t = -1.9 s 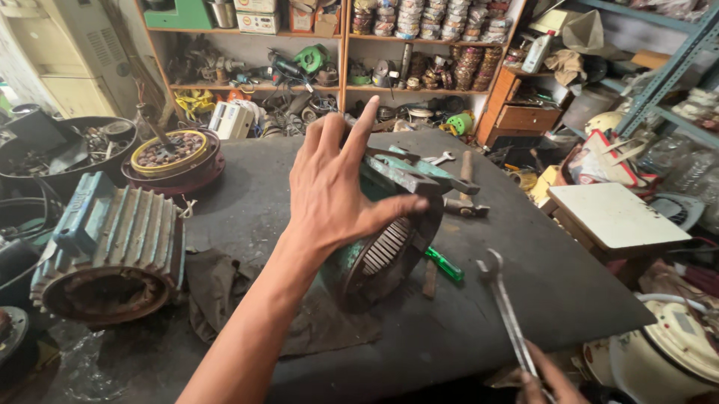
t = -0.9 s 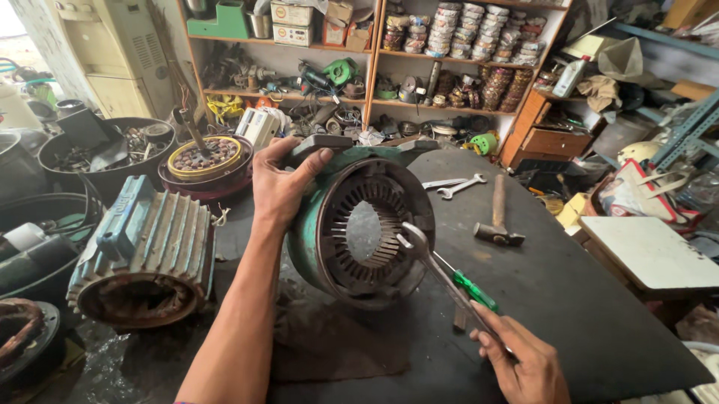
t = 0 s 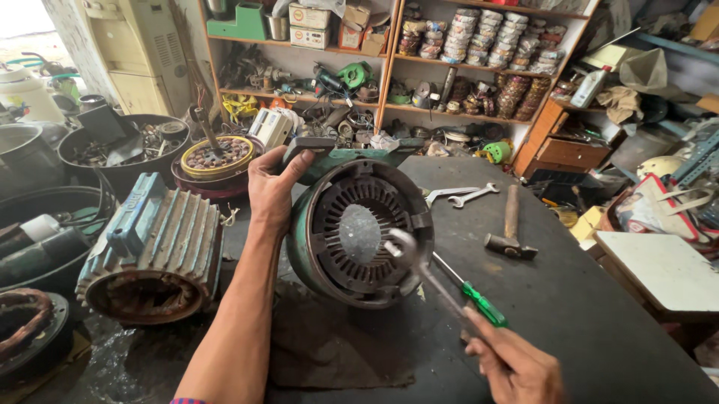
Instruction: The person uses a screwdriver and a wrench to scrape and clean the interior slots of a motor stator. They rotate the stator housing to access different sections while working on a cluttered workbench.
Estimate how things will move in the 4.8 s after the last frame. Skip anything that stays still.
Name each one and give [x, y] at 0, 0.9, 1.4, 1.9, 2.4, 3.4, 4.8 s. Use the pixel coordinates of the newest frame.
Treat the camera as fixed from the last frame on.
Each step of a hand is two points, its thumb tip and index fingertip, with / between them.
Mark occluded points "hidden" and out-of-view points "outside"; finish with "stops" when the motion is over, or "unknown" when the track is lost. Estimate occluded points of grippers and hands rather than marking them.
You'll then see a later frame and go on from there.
large open-ended steel wrench: [445, 296] [442, 303] [434, 305] [452, 312] [449, 311] [458, 303] [456, 308]
right hand: [475, 345]/[468, 311] [469, 351]/[464, 315] [458, 352]/[454, 316] [481, 356]/[481, 324] [479, 357]/[476, 325] [493, 349]/[491, 319] [495, 349]/[487, 322]

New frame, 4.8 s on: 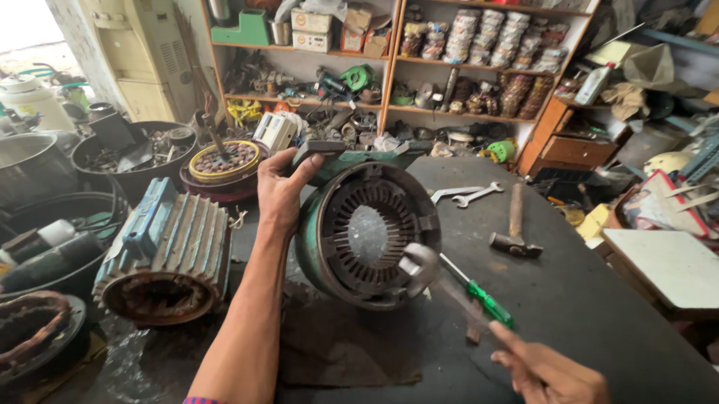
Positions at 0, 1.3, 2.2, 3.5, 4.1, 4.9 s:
green motor stator housing: [367, 228] [368, 229] [370, 231] [366, 233] [365, 232] [377, 240]
large open-ended steel wrench: [463, 305] [452, 312] [468, 300] [511, 299] stops
green-handled screwdriver: [475, 290] [475, 290] [475, 290] [520, 356] [464, 353] [450, 356]
left hand: [319, 160]/[318, 160] [323, 160]/[320, 160] [329, 162]/[324, 159] [305, 164]/[309, 149] [298, 167]/[306, 151] [320, 170]/[315, 171]
right hand: [502, 346]/[494, 320] [495, 361]/[485, 328] [495, 347]/[493, 310] [532, 372]/[552, 360] [455, 379]/[474, 365] outside

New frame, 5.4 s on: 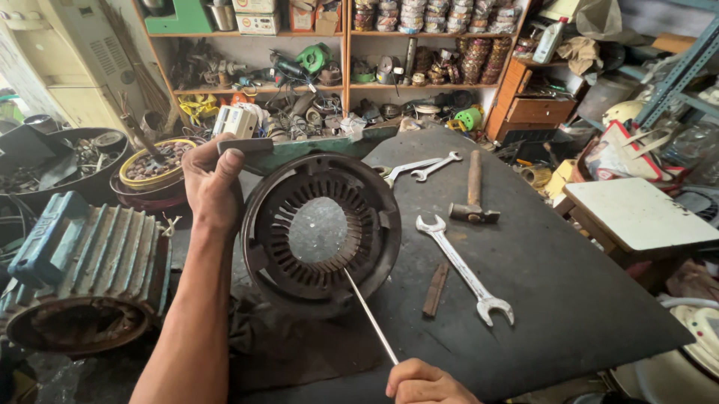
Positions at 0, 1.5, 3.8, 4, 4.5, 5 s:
green-handled screwdriver: [392, 357] [401, 332] [391, 341] [408, 316] [386, 309] [388, 351]
left hand: [236, 152]/[249, 158] [243, 155]/[252, 157] [228, 153]/[249, 141] [233, 151]/[251, 141] [224, 149]/[243, 141] [260, 145]/[266, 150]
right hand: outside outside/[466, 402] [407, 401]/[431, 397] [472, 387]/[477, 381] [439, 378]/[440, 383] [398, 403]/outside

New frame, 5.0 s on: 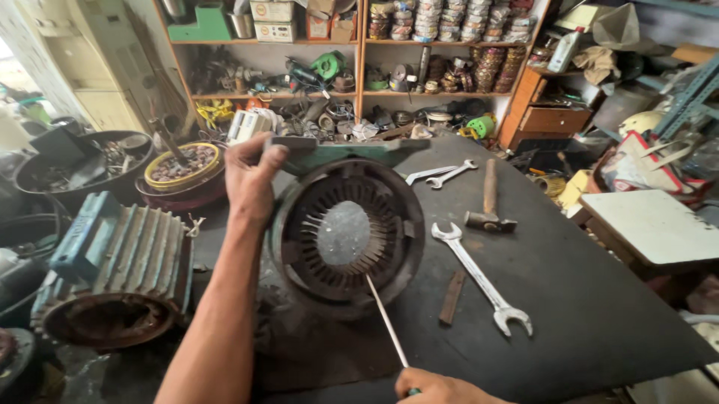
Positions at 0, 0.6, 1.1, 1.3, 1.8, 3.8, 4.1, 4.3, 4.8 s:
green-handled screwdriver: [403, 359] [400, 289] [412, 313] [420, 331] hidden [410, 370] [407, 380] [418, 342] [420, 347]
left hand: [286, 151]/[289, 155] [284, 162]/[277, 166] [272, 157]/[270, 168] [266, 160]/[269, 170] [261, 159]/[266, 169] [262, 159]/[272, 163] [283, 161]/[285, 165] [276, 159]/[278, 167] [272, 157]/[276, 163]
right hand: outside [463, 300]/[460, 323] [486, 346]/[476, 369] [509, 402]/outside unknown

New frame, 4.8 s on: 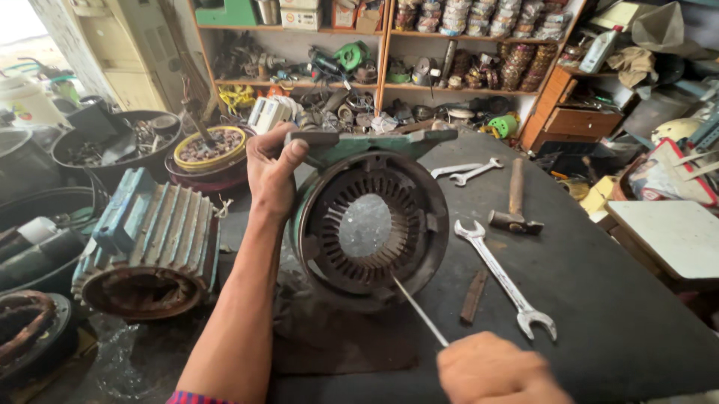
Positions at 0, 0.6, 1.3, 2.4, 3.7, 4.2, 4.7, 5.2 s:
green-handled screwdriver: [444, 342] [459, 316] [435, 365] [436, 372] [433, 355] [446, 336] [425, 315] [445, 312]
left hand: [304, 144]/[305, 151] [296, 142]/[310, 142] [321, 148]/[315, 144] [316, 153]/[310, 156] [312, 145]/[311, 140] stops
right hand: outside [508, 349]/[509, 360] [440, 403]/outside outside [440, 395]/outside [475, 403]/outside [443, 369]/[433, 377] [478, 355]/[463, 357]

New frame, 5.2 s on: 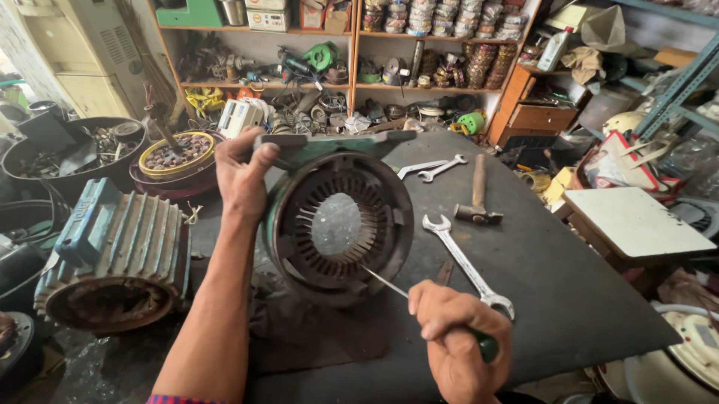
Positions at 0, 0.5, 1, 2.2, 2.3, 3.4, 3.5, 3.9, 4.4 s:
green motor stator housing: [338, 221] [328, 218] [331, 216] [331, 217] [329, 217] [322, 221] [322, 221] [323, 218] [335, 220]
green-handled screwdriver: [412, 300] [387, 299] [404, 291] [401, 302] [404, 295] [385, 313] [390, 312] [373, 248] [396, 327]
left hand: [275, 146]/[272, 154] [244, 146]/[264, 143] [248, 149]/[267, 145] [245, 145]/[263, 146] [243, 146]/[262, 145] [229, 150]/[253, 155] [230, 148]/[254, 156] [233, 148]/[254, 150] [253, 151]/[272, 147]
right hand: [443, 336]/[430, 340] [412, 373]/[399, 372] [433, 345]/[430, 345] [427, 364]/[440, 362] [436, 350]/[440, 355] [402, 359]/[400, 370] [403, 359]/[402, 363] [389, 281]/[385, 280] [403, 391]/[405, 390]

